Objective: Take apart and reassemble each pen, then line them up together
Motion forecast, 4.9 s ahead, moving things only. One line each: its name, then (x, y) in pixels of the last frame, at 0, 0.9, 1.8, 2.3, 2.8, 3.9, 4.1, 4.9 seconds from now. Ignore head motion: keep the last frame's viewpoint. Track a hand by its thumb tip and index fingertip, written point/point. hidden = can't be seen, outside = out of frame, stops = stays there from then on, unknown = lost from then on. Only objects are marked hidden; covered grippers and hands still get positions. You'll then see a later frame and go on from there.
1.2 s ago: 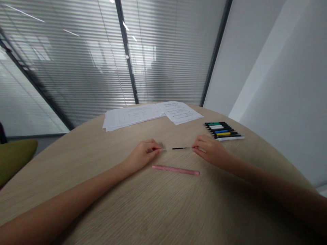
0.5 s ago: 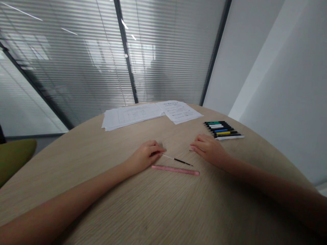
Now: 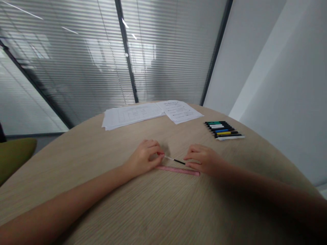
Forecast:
pink pen barrel: (176, 170) (166, 144) (165, 143) (164, 138) (164, 140) (168, 147) (168, 147) (171, 149)
thin ink refill: (176, 161) (190, 134) (188, 140) (182, 131) (183, 136) (189, 147) (189, 147) (192, 147)
small metal spring: (192, 154) (194, 161) (194, 161) (194, 161) (193, 180) (195, 147) stops
left hand: (163, 155)/(164, 158) (159, 146)/(161, 146) (157, 145)/(157, 144) (156, 143)/(157, 143) (157, 145)/(157, 143) (159, 149)/(160, 148) (159, 149)/(161, 148) (162, 153)/(162, 151)
right hand: (188, 163)/(185, 163) (202, 138)/(200, 139) (201, 141)/(200, 144) (196, 173)/(198, 170) (197, 179)/(198, 183) (200, 149)/(198, 150) (199, 149)/(197, 151) (198, 148)/(197, 148)

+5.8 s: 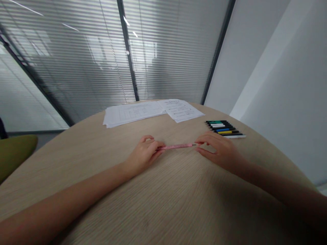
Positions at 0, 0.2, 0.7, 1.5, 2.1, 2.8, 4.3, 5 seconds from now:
small metal spring: (195, 144) (195, 146) (192, 144) (189, 143) (189, 143) (191, 144) hidden hidden
pink pen tip cone: hidden hidden hidden (195, 149) (196, 142) (195, 143) stops

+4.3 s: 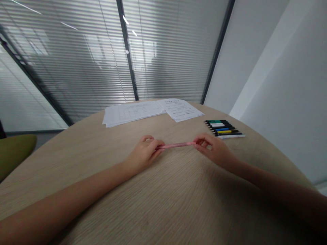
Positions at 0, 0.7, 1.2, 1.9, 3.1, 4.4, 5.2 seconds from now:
pink pen barrel: (172, 146) (172, 147) (173, 147) (172, 147) (178, 155) (200, 149) (229, 139)
pink pen tip cone: (194, 143) (193, 145) (194, 145) (193, 146) hidden (184, 150) (216, 139)
left hand: (162, 149)/(163, 148) (163, 150)/(163, 149) (163, 150)/(163, 148) (163, 150)/(163, 148) (165, 156)/(167, 157) (163, 151)/(165, 150) (163, 150)/(162, 152)
right hand: (195, 146)/(193, 144) (195, 147)/(194, 147) (195, 148)/(193, 145) (195, 148)/(193, 148) (189, 159)/(183, 156) (212, 148)/(209, 150) (239, 138)/(236, 138)

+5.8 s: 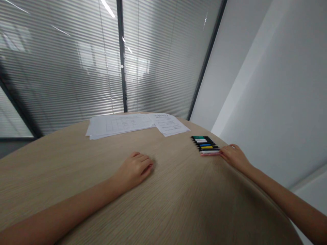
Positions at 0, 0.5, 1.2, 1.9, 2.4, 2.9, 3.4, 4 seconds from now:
pink pen barrel: (212, 154) (212, 155) (211, 154) (211, 154) (209, 157) (209, 157) (206, 145) (203, 133)
pink pen tip cone: (201, 155) (201, 155) (201, 155) (201, 155) (202, 158) hidden hidden (195, 134)
right hand: (221, 152)/(221, 154) (220, 152)/(220, 154) (219, 152)/(220, 154) (219, 152)/(220, 153) (203, 141)/(202, 140) (192, 149)/(188, 145) unknown

